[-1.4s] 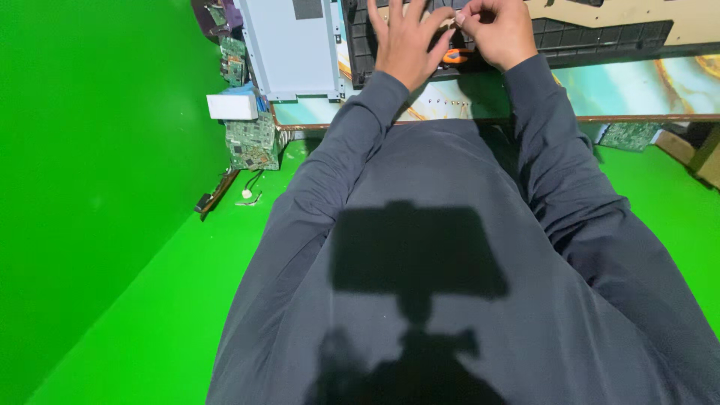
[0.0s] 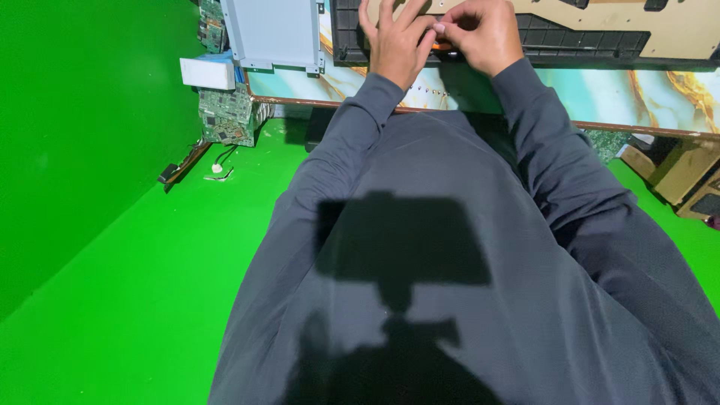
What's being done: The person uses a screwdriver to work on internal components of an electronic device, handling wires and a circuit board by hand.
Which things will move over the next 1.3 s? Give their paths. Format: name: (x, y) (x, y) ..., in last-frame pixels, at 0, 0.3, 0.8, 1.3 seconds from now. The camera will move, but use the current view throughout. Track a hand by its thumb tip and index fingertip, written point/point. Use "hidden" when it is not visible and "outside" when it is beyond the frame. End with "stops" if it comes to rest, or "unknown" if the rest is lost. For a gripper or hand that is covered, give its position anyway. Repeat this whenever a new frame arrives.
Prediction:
left hand: (435, 29)/(431, 24) (433, 29)/(428, 24) (430, 34)/(432, 11) (429, 35)/outside
right hand: (440, 25)/(446, 23) (441, 27)/(445, 25) (453, 22)/(456, 20) (461, 21)/(463, 17)

